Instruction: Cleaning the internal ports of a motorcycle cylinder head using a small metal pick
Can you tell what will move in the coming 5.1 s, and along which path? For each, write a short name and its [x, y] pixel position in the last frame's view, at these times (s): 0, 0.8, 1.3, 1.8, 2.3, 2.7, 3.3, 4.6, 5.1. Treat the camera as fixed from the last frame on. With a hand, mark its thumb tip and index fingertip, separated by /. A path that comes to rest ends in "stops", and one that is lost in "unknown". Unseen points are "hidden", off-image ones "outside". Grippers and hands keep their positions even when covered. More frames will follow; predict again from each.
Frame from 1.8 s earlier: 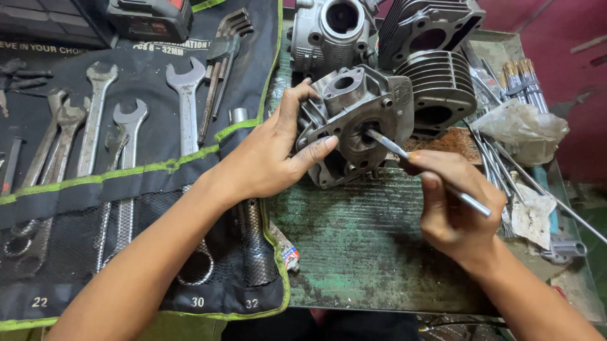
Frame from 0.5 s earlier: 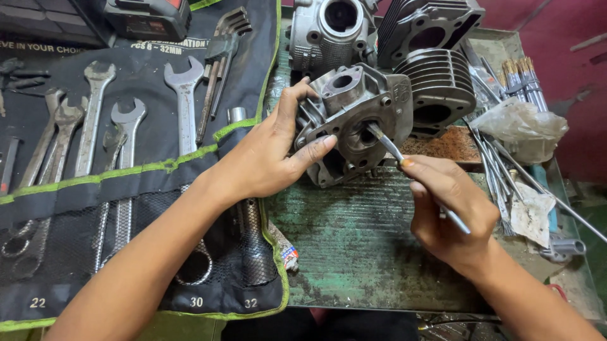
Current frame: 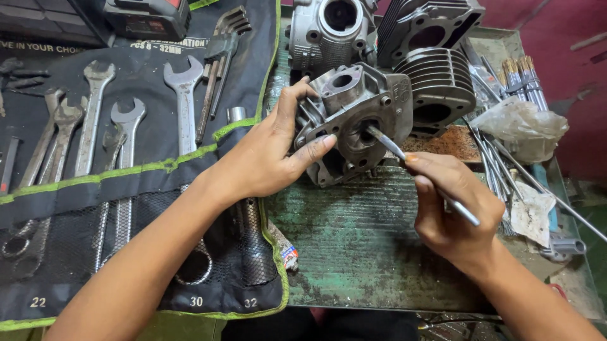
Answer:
thin silver-handled brush pick: [423, 175] [410, 185] [428, 174] [423, 174] [415, 182] [418, 177] [415, 180] [423, 176] [425, 174]
right hand: [418, 181]/[413, 163] [404, 191]/[394, 175] [426, 177]/[420, 162] [417, 177]/[412, 162] [409, 188]/[402, 170] [411, 182]/[405, 168] [410, 185]/[403, 168] [419, 184]/[411, 165] [420, 178]/[413, 161]

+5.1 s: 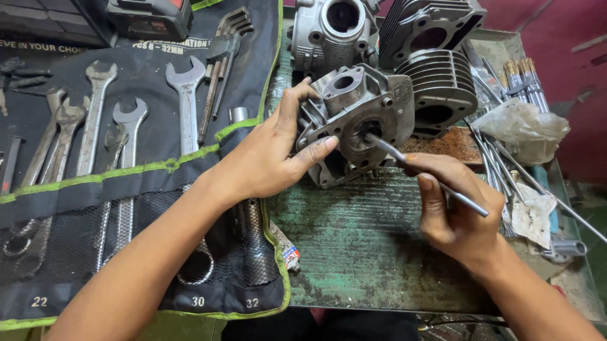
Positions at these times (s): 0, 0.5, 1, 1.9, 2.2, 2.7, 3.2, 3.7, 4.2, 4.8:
right hand: [422, 179]/[415, 162] [418, 188]/[409, 171] [425, 181]/[420, 165] [421, 179]/[417, 162] [421, 178]/[414, 162] [433, 177]/[428, 159] [427, 173]/[423, 158] [422, 185]/[417, 167] [427, 172]/[422, 157] [417, 180]/[414, 163]

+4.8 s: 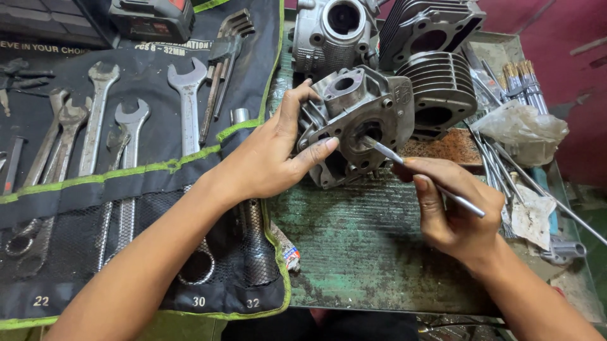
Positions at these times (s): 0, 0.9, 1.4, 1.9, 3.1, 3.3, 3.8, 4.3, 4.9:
thin silver-handled brush pick: [423, 176] [423, 180] [429, 175] [424, 179] [423, 180] [420, 182] [415, 186] [422, 181] [422, 181]
right hand: [417, 181]/[414, 164] [421, 185]/[414, 170] [426, 179]/[420, 165] [422, 183]/[415, 166] [418, 187]/[411, 170] [418, 186]/[409, 172] [410, 192]/[399, 176] [417, 185]/[413, 170] [415, 187]/[412, 171]

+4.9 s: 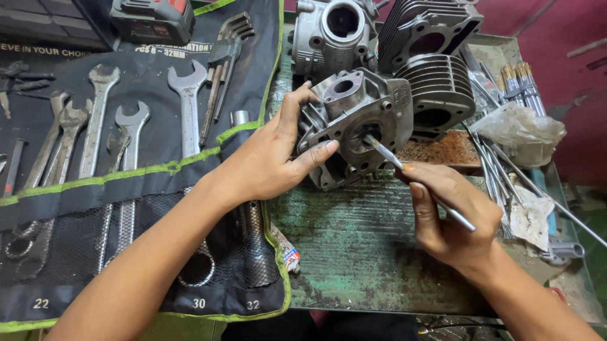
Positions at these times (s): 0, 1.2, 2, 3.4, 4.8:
thin silver-handled brush pick: [420, 182] [410, 191] [421, 188] [434, 175] [440, 178]
left hand: [333, 147]/[317, 100] [332, 147]/[316, 102] [333, 149]/[319, 100] [335, 153]/[321, 104] [346, 186]/[332, 116]
right hand: [413, 188]/[410, 172] [406, 199]/[399, 183] [417, 192]/[409, 178] [428, 178]/[425, 163] [430, 176]/[425, 167]

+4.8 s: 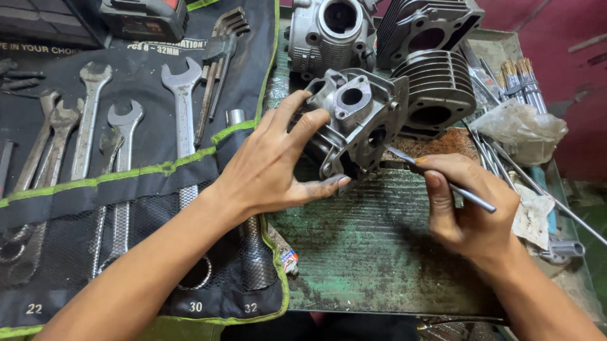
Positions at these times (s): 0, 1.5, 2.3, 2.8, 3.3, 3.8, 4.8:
grey metal cylinder head: [357, 123] [349, 127] stops
thin silver-handled brush pick: [440, 178] [432, 185] [426, 185] [426, 192] [415, 207] [411, 217] [403, 214]
left hand: [344, 186]/[330, 115] [336, 175]/[310, 83] [336, 173]/[310, 84] [326, 180]/[307, 91] [326, 178]/[306, 89] stops
right hand: [429, 176]/[425, 167] [428, 190]/[420, 173] [420, 190]/[413, 175] [425, 194]/[416, 182] [410, 207]/[402, 200] [405, 222]/[400, 206] [402, 227]/[393, 206]

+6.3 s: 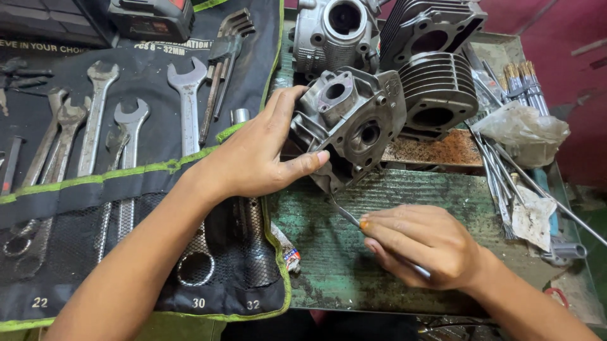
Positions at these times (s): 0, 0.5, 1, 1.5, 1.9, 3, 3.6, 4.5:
thin silver-handled brush pick: [379, 237] [378, 233] [381, 236] [382, 240] [401, 221] [390, 211] [391, 211] [393, 203]
left hand: [327, 158]/[309, 89] [326, 160]/[308, 90] [326, 159]/[308, 90] [323, 157]/[307, 89] [324, 159]/[307, 89] [324, 159]/[308, 90] [320, 167]/[309, 94] [322, 182]/[306, 98]
right hand: [369, 246]/[366, 232] [371, 245]/[365, 224] [375, 250]/[367, 230] [374, 249]/[369, 236] [392, 224]/[388, 220] [380, 220]/[376, 204] [399, 230]/[389, 206] [399, 217]/[390, 195]

